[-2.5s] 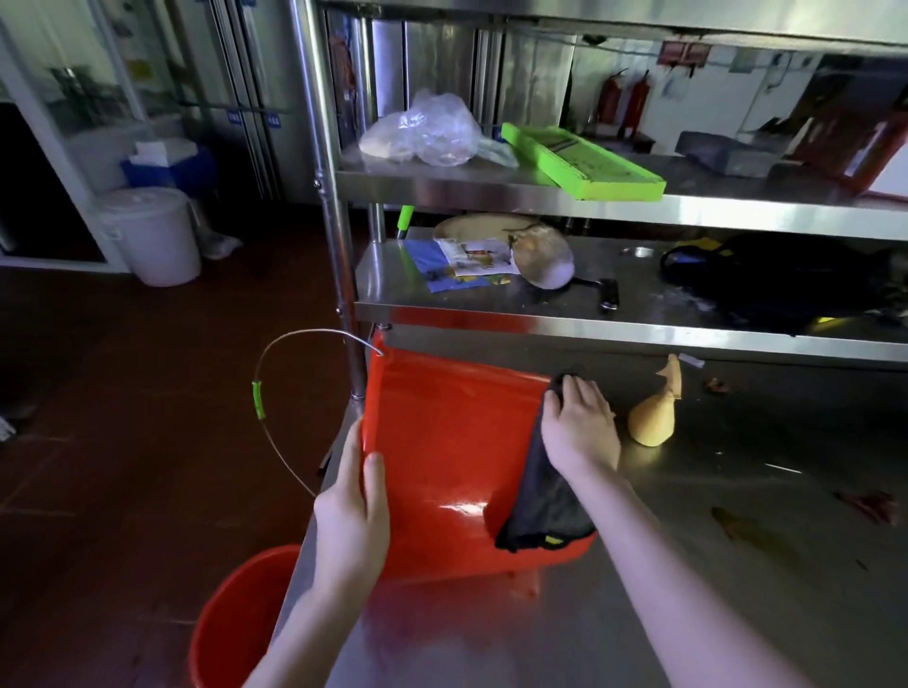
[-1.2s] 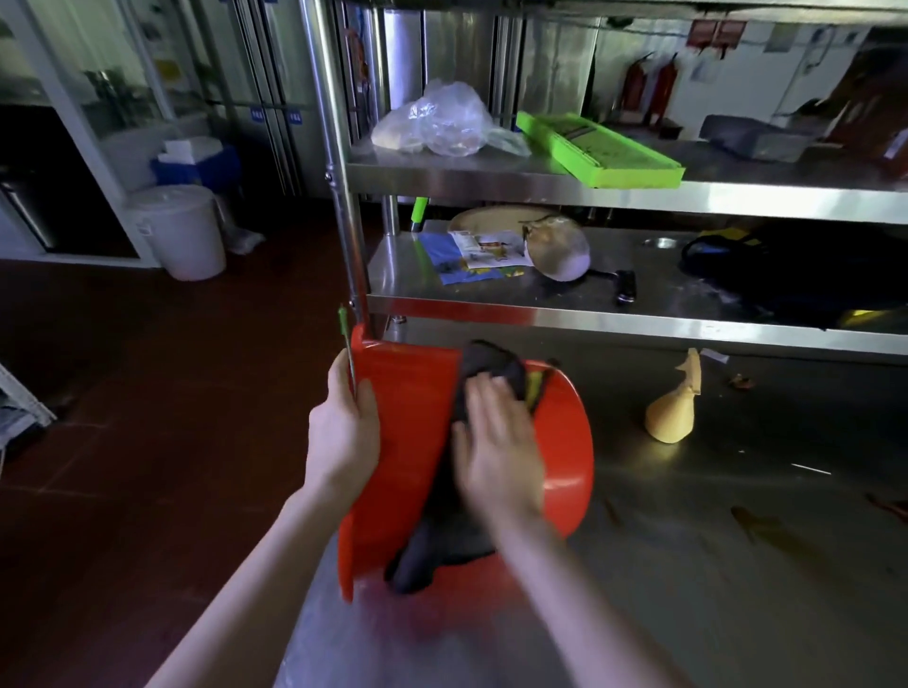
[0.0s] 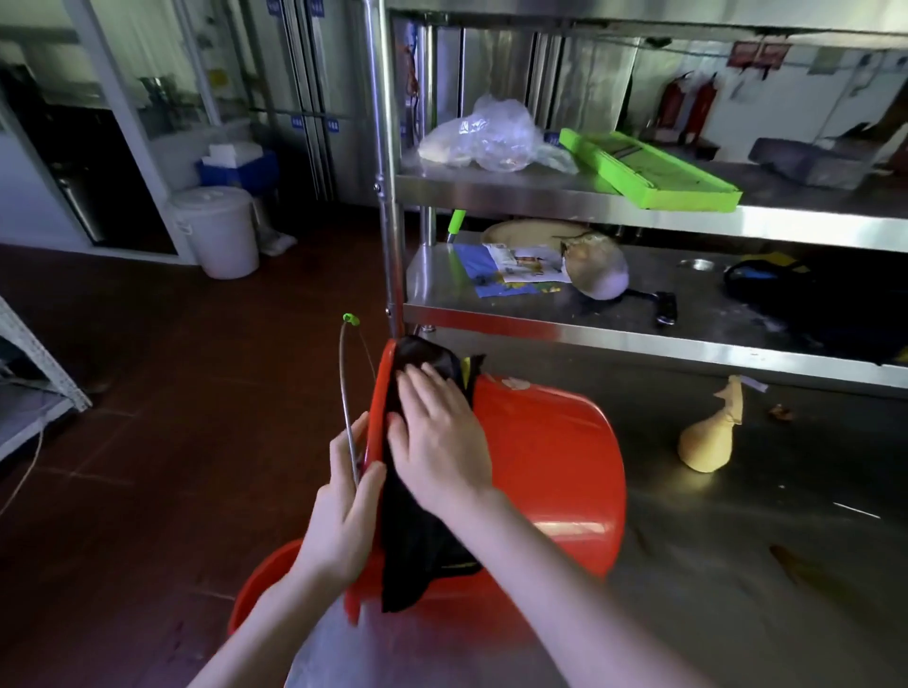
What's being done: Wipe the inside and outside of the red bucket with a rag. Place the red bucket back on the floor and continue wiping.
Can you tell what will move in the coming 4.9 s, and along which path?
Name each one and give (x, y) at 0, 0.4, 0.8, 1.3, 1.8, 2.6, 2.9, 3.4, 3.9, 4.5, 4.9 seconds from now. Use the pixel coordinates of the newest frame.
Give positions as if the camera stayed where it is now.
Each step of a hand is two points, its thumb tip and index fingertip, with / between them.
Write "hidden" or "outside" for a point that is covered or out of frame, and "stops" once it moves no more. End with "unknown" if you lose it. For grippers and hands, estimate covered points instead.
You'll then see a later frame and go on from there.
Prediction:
red plastic bucket: (497, 489) (476, 485) (498, 489) (494, 490) (509, 497) (465, 482) (441, 430) (384, 432) (337, 441) (27, 602) outside
dark grey and yellow rag: (426, 482) (485, 487) (478, 473) (530, 491) (443, 480) (513, 492) (565, 526) (551, 550) stops
left hand: (383, 463)/(374, 412) (402, 389)/(406, 347) (409, 459)/(399, 404) (411, 392)/(380, 336) (396, 453)/(374, 383) (380, 406)/(377, 349) (371, 379)/(379, 314) (451, 501)/(462, 445) (242, 523)/(174, 500) outside outside
right hand: (398, 412)/(407, 379) (491, 414)/(498, 388) (450, 398)/(453, 370) (535, 419)/(537, 392) (413, 419)/(418, 380) (499, 471)/(507, 419) (569, 509)/(565, 464) (478, 389)/(504, 369) (429, 406)/(466, 353) (181, 565)/(203, 487) (134, 614)/(167, 537)

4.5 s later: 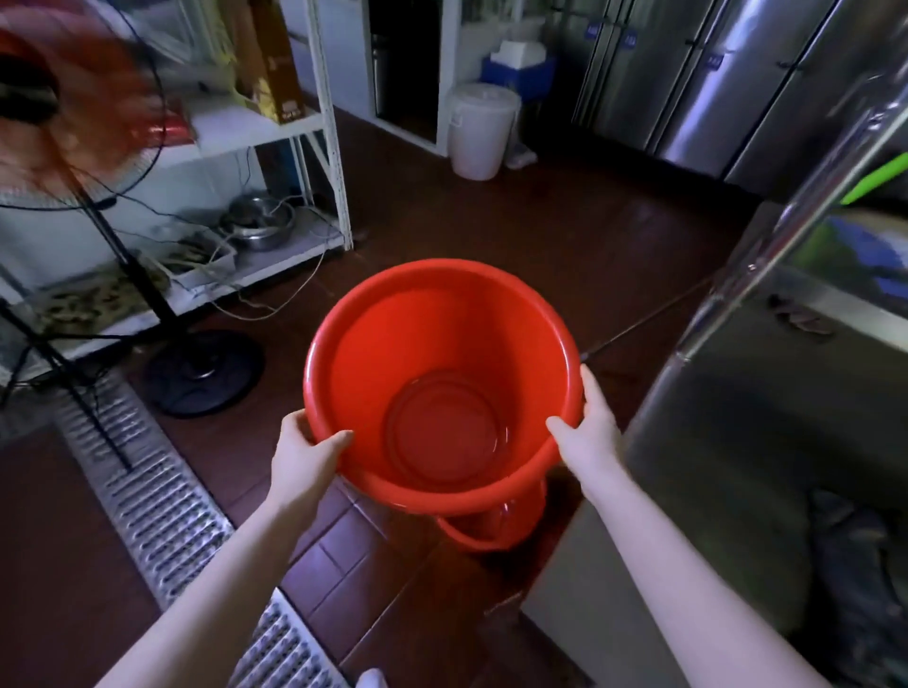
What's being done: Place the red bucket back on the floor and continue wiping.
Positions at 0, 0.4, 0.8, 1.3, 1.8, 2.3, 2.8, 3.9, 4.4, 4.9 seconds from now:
red plastic bucket: (444, 386) (379, 390) (391, 335) (433, 309) (464, 349) (489, 368) (498, 374) stops
red plastic bucket with dirt specks: (494, 522) (494, 522) (494, 522) (494, 522) (494, 522) (494, 522) (487, 469) (446, 360) outside hidden
left hand: (350, 432)/(322, 413) (305, 438)/(283, 426) (321, 380)/(301, 368) (378, 343)/(367, 335) (420, 371)/(419, 367) (447, 389)/(446, 384) (450, 428)/(444, 425) (355, 344)/(346, 323) (319, 344)/(320, 296) (620, 408)/(632, 372)
right hand: (552, 418)/(583, 364) (480, 432)/(512, 387) (472, 384)/(504, 361) (484, 366)/(509, 351) (498, 400)/(518, 391) (521, 413)/(538, 405) (528, 476)/(549, 471) (528, 404)/(557, 379) (680, 480)/(716, 441) outside

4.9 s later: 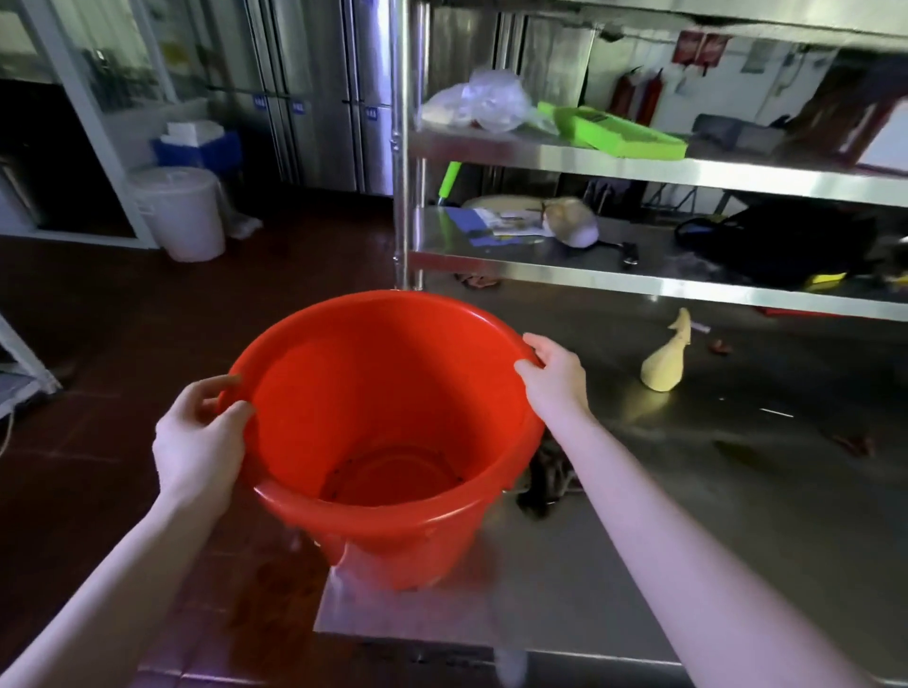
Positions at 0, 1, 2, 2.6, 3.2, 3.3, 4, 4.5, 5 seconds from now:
red plastic bucket with dirt specks: (390, 433) (486, 344) (527, 341) (538, 341) (531, 336) (531, 342) (524, 346) (533, 342) (530, 343)
dark grey and yellow rag: (548, 475) (633, 409) (625, 356) (594, 423) (575, 426) (601, 406) (633, 377) (617, 407) (587, 441)
left hand: (249, 407)/(244, 375) (475, 342)/(472, 364) (533, 370)/(494, 360) (521, 367)/(493, 349) (554, 378)/(519, 364) (521, 371)/(489, 355) (539, 381)/(501, 374) (527, 359)/(490, 354) (558, 380)/(518, 376)
right hand: (518, 358)/(524, 333) (673, 380)/(668, 378) (625, 308)/(623, 328) (603, 344)/(607, 369) (584, 340)/(585, 362) (612, 336)/(603, 349) (627, 320)/(625, 343) (606, 338)/(612, 366) (587, 350)/(590, 377)

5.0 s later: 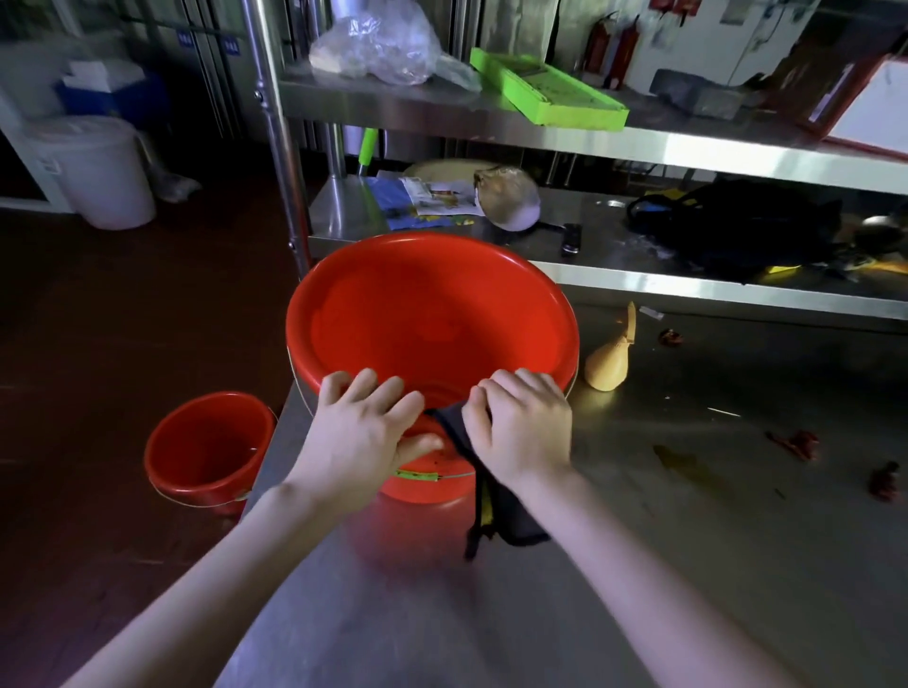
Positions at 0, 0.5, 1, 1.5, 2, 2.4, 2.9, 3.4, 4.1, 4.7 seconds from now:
red plastic bucket with dirt specks: (431, 362) (423, 367) (438, 374) (432, 373) (435, 379) (432, 377) (439, 385) (441, 385) (437, 383) (407, 381)
dark grey and yellow rag: (494, 482) (486, 471) (549, 391) (558, 391) (545, 484) (496, 442) (552, 409) (576, 406) (566, 381) (485, 469)
left hand: (443, 427)/(400, 416) (459, 438)/(423, 438) (373, 419)/(354, 393) (440, 449)/(423, 424) (397, 437)/(371, 405) (444, 453)/(407, 441) (393, 452)/(360, 423) (361, 437)/(348, 403) (385, 443)/(360, 414) (286, 427)/(285, 349)
right hand: (485, 384)/(489, 417) (489, 388)/(491, 423) (566, 344)/(554, 373) (560, 344)/(551, 365) (511, 388)/(520, 417) (501, 393)/(496, 422) (567, 366)/(561, 393) (535, 394)/(542, 419) (560, 376)/(561, 399) (402, 494)/(424, 508)

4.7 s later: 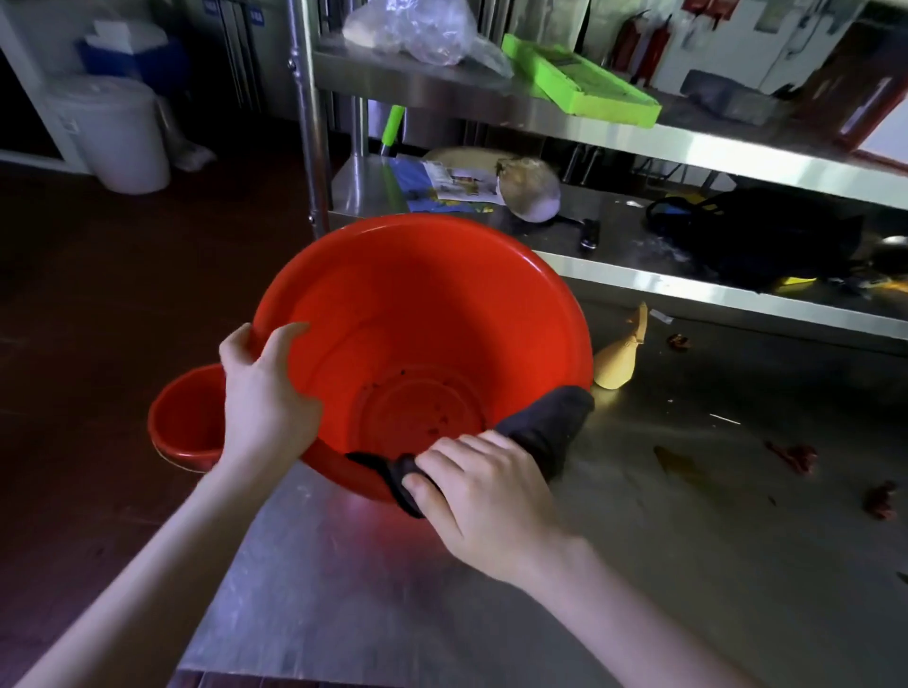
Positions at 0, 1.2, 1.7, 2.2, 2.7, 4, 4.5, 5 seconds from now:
red plastic bucket with dirt specks: (423, 357) (394, 362) (375, 350) (389, 336) (392, 341) (441, 349) (436, 359) (446, 358)
dark grey and yellow rag: (497, 447) (423, 480) (428, 450) (358, 481) (377, 444) (412, 448) (451, 414) (477, 420)
left hand: (302, 392)/(306, 316) (298, 472)/(264, 454) (308, 458)/(280, 437) (310, 458)/(290, 435) (315, 453)/(297, 434) (372, 435)/(349, 406) (389, 442)/(368, 422) (390, 467)/(373, 430)
right hand: (414, 464)/(433, 481) (385, 490)/(391, 448) (387, 420)/(406, 385) (323, 450)/(331, 415) (345, 412)/(355, 382) (384, 427)/(392, 390) (428, 372)/(442, 355) (450, 390)/(464, 368)

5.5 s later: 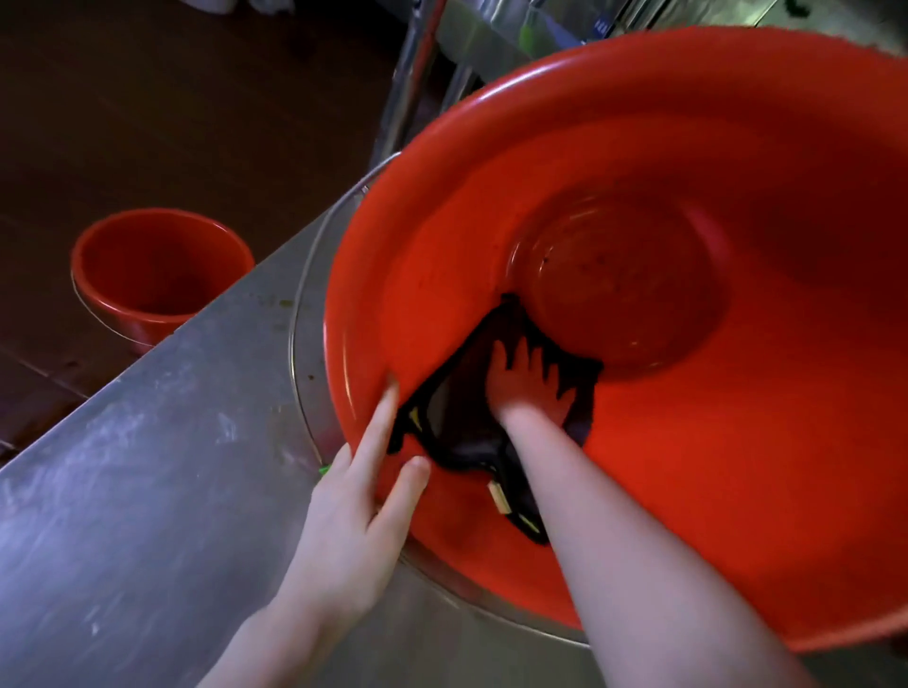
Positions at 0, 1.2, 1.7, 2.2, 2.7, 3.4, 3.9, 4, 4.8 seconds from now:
red plastic bucket with dirt specks: (624, 326) (611, 305) (574, 280) (594, 286) (666, 307) (576, 313) (571, 307) (569, 303) (530, 284)
dark grey and yellow rag: (497, 409) (505, 400) (471, 387) (471, 385) (566, 457) (447, 387) (442, 388) (455, 373) (434, 410)
left hand: (424, 461)/(398, 376) (398, 380)/(395, 327) (399, 412)/(380, 359) (385, 288)/(385, 204) (427, 360)/(430, 280) (356, 434)/(341, 371) (360, 438)/(349, 373) (378, 438)/(366, 384) (344, 461)/(307, 373)
right hand: (496, 350)/(523, 341) (502, 344)/(528, 327) (465, 324)/(490, 310) (468, 330)/(489, 309) (543, 390)/(555, 361) (452, 325)/(481, 314) (433, 331)/(462, 303) (450, 321)/(472, 299) (415, 354)/(434, 315)

